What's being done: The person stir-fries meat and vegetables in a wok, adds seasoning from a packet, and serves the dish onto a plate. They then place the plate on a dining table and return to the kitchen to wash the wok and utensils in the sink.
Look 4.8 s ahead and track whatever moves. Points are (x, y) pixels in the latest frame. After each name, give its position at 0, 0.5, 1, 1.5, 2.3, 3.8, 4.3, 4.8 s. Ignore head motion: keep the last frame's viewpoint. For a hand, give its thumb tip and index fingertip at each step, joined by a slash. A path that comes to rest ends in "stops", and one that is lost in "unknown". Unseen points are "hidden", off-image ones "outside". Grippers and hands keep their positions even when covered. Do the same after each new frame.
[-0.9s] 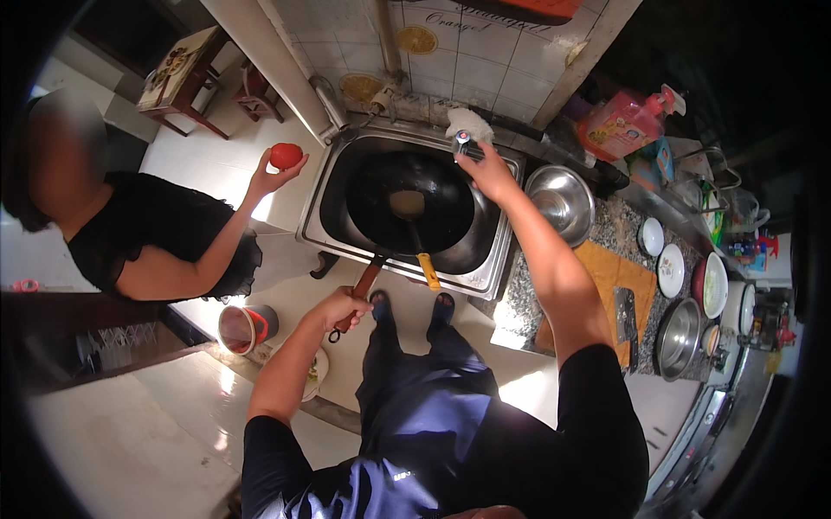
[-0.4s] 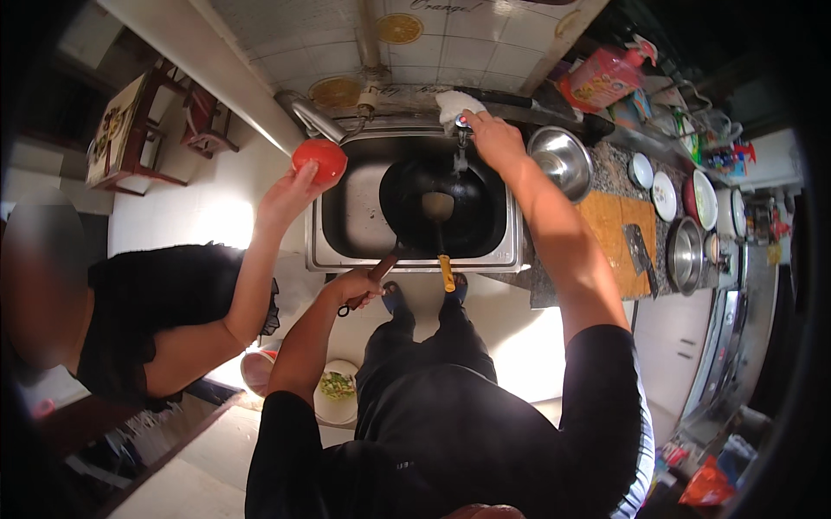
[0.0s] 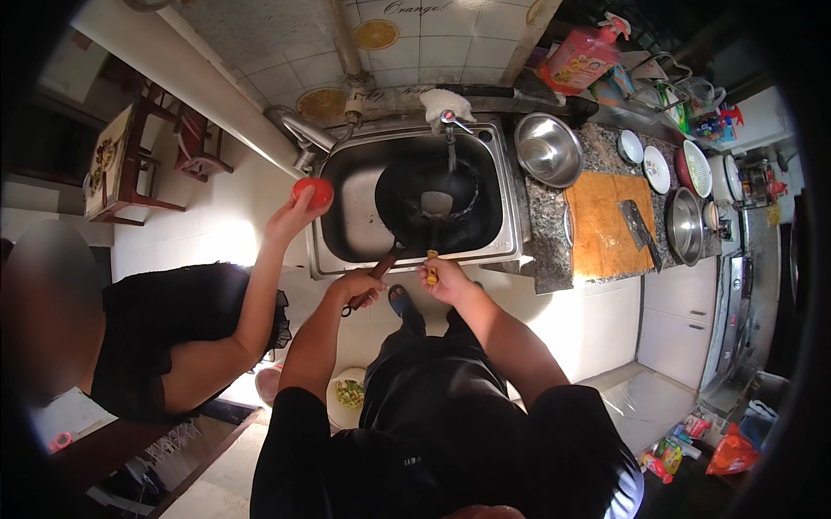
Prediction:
metal spatula with yellow handle: (434, 235) (470, 205) (499, 200) (617, 233) (612, 195) (576, 193) stops
steel wool scourer: hidden hidden hidden hidden hidden (457, 137) (437, 181) (449, 178)
left hand: (386, 288)/(380, 288) (425, 201)/(412, 183) (453, 135)/(446, 129) (390, 262)/(380, 244) (433, 195)/(418, 185) (354, 281)/(355, 257) (351, 285)/(353, 263) (352, 285)/(352, 267)
right hand: (426, 259)/(428, 260) (487, 218)/(490, 218) (519, 244)/(519, 225) (616, 304)/(624, 286) (587, 235)/(598, 222) (466, 167)/(457, 154) (433, 185)/(438, 177) (457, 196)/(453, 190)

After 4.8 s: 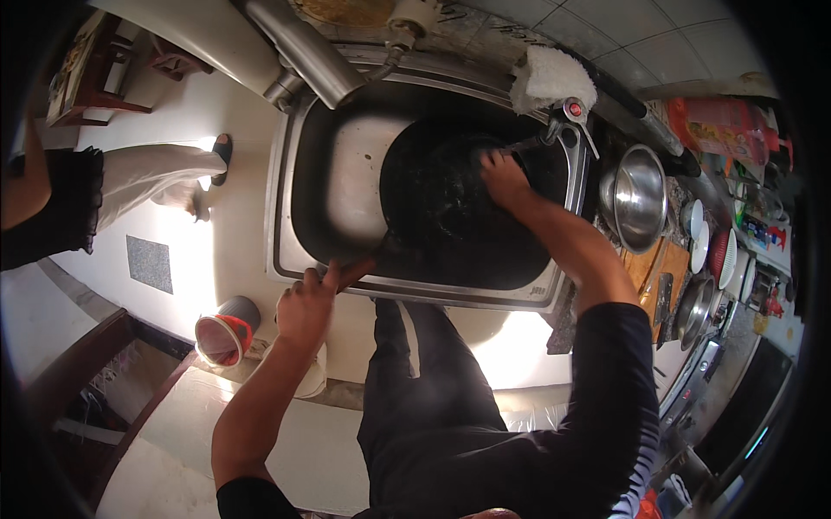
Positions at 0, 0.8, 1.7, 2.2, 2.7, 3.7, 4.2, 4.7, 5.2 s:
steel wool scourer: (488, 158) (483, 238) (485, 178) (501, 161) (497, 200) (470, 238) (493, 239) (443, 241) (459, 247)
right hand: (491, 185)/(487, 175) (494, 251)/(475, 239) (489, 196)/(487, 192) (503, 186)/(498, 175) (496, 214)/(496, 207) (460, 234)/(459, 219) (488, 242)/(485, 229) (443, 236)/(437, 222) (464, 253)/(455, 242)

